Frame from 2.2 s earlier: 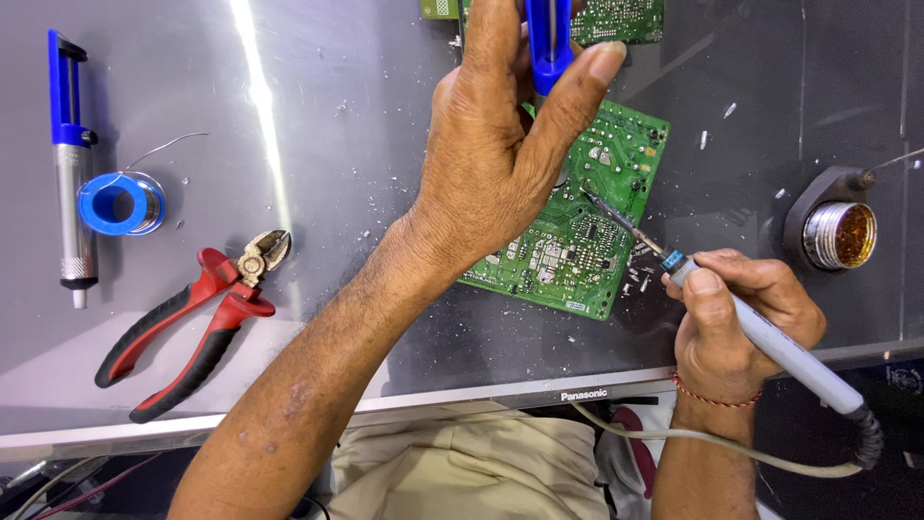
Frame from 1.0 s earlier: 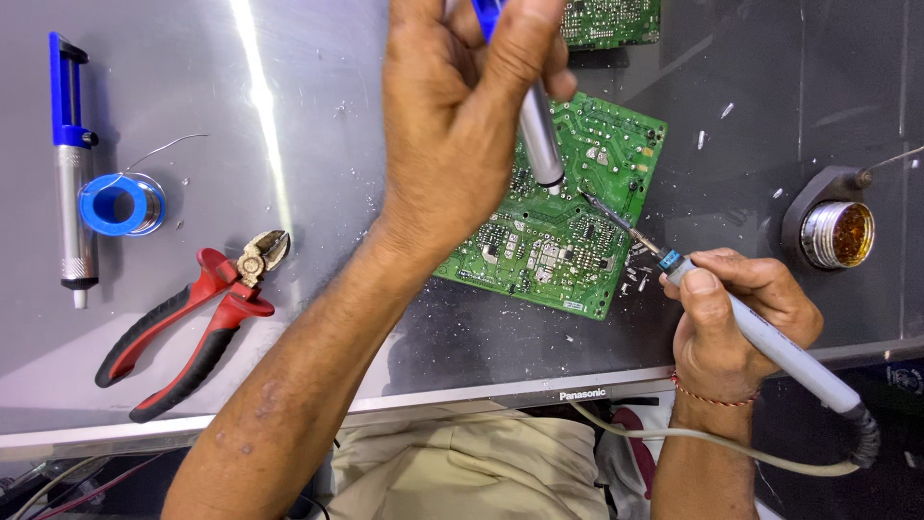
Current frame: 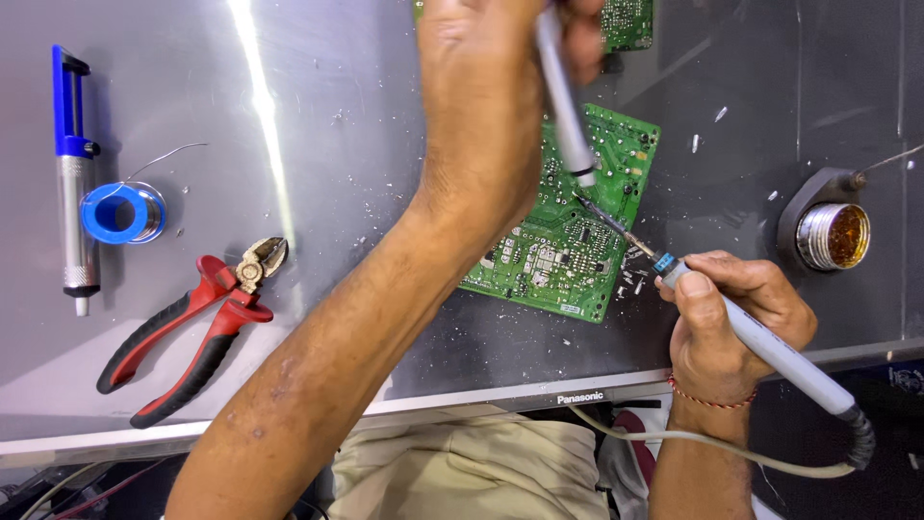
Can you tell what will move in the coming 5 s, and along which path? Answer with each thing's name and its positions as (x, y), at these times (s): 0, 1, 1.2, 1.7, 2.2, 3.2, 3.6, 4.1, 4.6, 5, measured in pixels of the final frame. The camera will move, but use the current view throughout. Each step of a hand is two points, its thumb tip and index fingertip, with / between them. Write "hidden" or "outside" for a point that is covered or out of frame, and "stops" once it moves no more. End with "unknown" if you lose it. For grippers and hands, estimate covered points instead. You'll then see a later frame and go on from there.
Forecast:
blue and silver desoldering pump: (546, 26) (555, 99) (557, 100) (559, 105) (549, 105) (540, 98) (541, 98) (549, 88) (466, 96) (496, 87)
left hand: outside (610, 63)/(575, 44) (617, 67)/(579, 46) (617, 75)/(582, 56) (590, 63)/(563, 49) (592, 57)/(560, 46) (594, 61)/(559, 50) (587, 52)/(568, 21) outside/(507, 81) (497, 0)/outside
right hand: (691, 276)/(697, 266) (694, 281)/(698, 272) (693, 280)/(699, 271) (694, 281)/(698, 268) (695, 281)/(700, 269) (695, 281)/(704, 275) (697, 281)/(705, 274) (712, 289)/(720, 285) (703, 285)/(708, 280) (702, 288)/(707, 279)

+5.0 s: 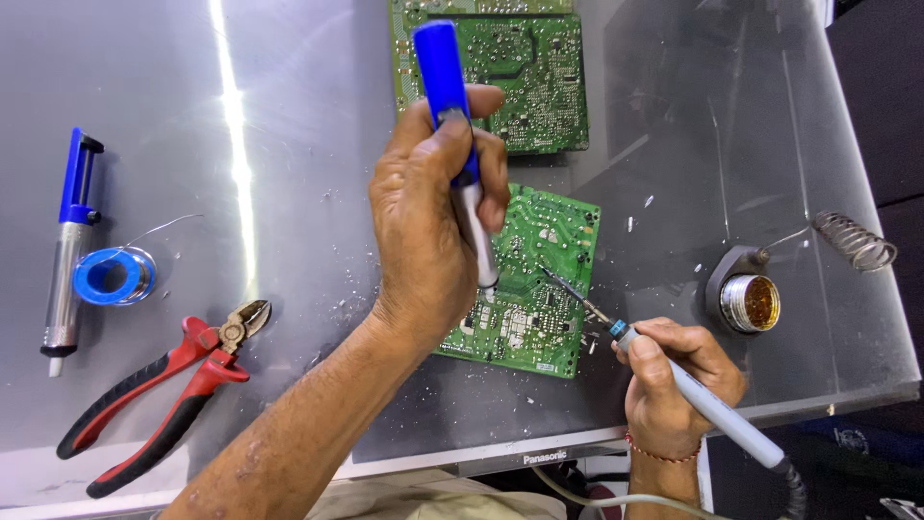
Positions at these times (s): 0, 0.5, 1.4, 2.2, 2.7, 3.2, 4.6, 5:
blue and silver desoldering pump: (463, 181) (484, 170) (501, 194) (465, 167) (482, 177) (477, 174) (477, 172) (458, 161)
soldering iron with gray-blue handle: (663, 367) (657, 362) (661, 361) (669, 363) (664, 347) (655, 343) (651, 346) (697, 319)
left hand: (463, 124)/(488, 110) (510, 142)/(495, 126) (538, 179)/(516, 151) (476, 128)/(460, 113) (509, 151)/(485, 127) (506, 149)/(482, 130) (506, 148)/(479, 128) (484, 129)/(460, 112)
right hand: (643, 344)/(647, 337) (637, 339)/(641, 329) (641, 337)/(647, 330) (652, 338)/(658, 332) (643, 317)/(648, 311) (631, 317)/(638, 310) (625, 322)/(636, 314) (683, 294)/(688, 298)

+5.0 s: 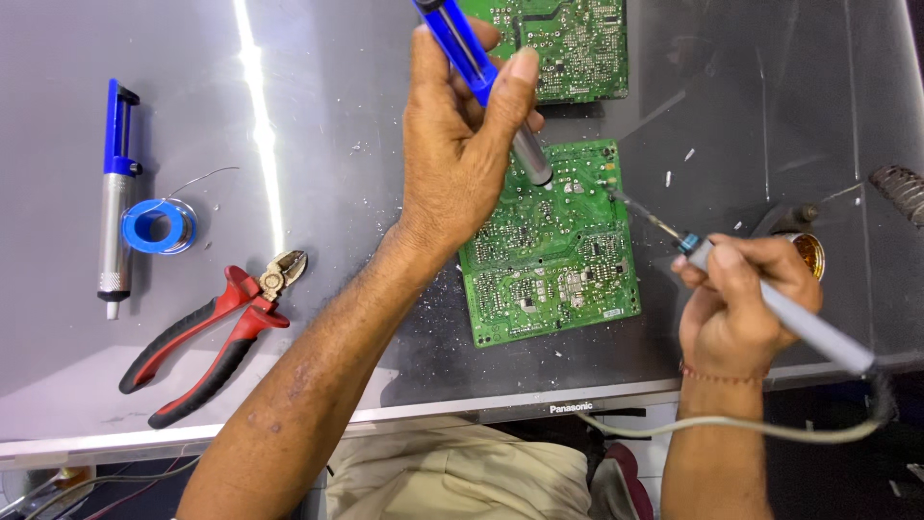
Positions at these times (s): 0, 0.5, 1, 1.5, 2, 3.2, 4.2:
blue and silver desoldering pump: (497, 104) (513, 114) (516, 115) (506, 112) (447, 100) (416, 90) (516, 109)
soldering iron with gray-blue handle: (736, 276) (711, 267) (700, 266) (713, 262) (702, 263) (697, 268) (686, 269)
square green circuit board: (547, 243) (547, 243) (553, 240) (504, 266) stops
left hand: (526, 66)/(499, 50) (546, 86)/(517, 65) (548, 88)/(516, 65) (538, 78)/(507, 59) (501, 80)/(464, 70) (491, 75)/(458, 86) (549, 94)/(536, 50)
right hand: (722, 250)/(728, 255) (689, 243)/(692, 242) (675, 241)/(679, 238) (689, 236)/(691, 231) (678, 236)/(684, 236) (677, 249)/(679, 244) (659, 247)/(662, 242)

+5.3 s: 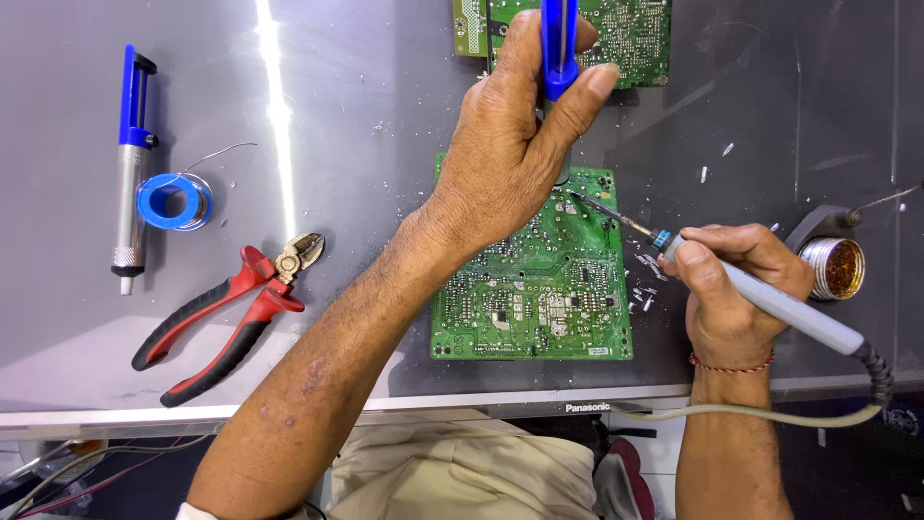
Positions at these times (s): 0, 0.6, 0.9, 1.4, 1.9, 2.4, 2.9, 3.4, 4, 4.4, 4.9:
blue and silver desoldering pump: (559, 92) (508, 19) (564, 53) (573, 35) (576, 40) (576, 65) (576, 63) (580, 68) (593, 86) (581, 93) (460, 56)
soldering iron with gray-blue handle: (715, 270) (716, 272) (713, 273) (714, 271) (718, 270) (720, 271) (720, 271) (722, 272) (724, 274) (728, 277) (733, 276)
left hand: (602, 76)/(588, 41) outside/(543, 14) outside/(597, 60) outside/(601, 42) (635, 11)/(599, 30) (638, 38)/outside (636, 34)/outside (640, 37)/(613, 6) (658, 64)/outside (637, 62)/(607, 19) outside
right hand: (687, 245)/(691, 241) (687, 248)/(690, 243) (684, 247)/(689, 242) (688, 249)/(693, 245) (695, 249)/(699, 242) (697, 248)/(698, 242) (697, 249)/(698, 244) (698, 251)/(700, 244) (698, 251)/(702, 245) (706, 253)/(711, 248) (710, 253)/(714, 245)

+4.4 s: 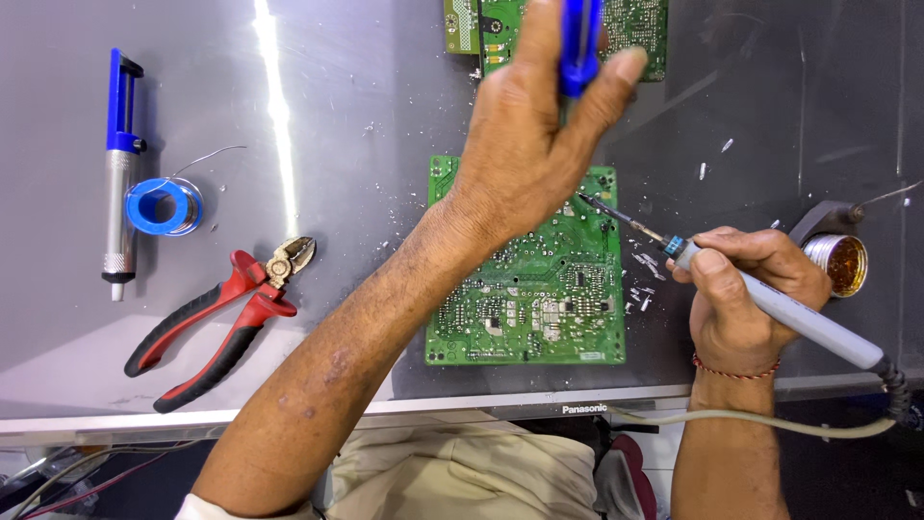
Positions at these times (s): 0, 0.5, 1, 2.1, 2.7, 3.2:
blue and silver desoldering pump: (573, 92) (447, 57) (476, 85) (416, 239) (392, 252) (437, 293)
soldering iron with gray-blue handle: (728, 277) (733, 277) (713, 270) (755, 280) (713, 326) (665, 341)
square green circuit board: (524, 261) (524, 261) (524, 261) (547, 257) (546, 222) (565, 208)
left hand: (629, 61)/(598, 16) outside (494, 48)/(474, 30) (468, 233)/(433, 232) (453, 248)/(432, 235) (484, 293)/(444, 281)
right hand: (705, 254)/(710, 248) (709, 253)/(714, 245) (684, 248)/(693, 238) (740, 254)/(747, 255) (694, 307)/(695, 287) (653, 324)/(656, 309)

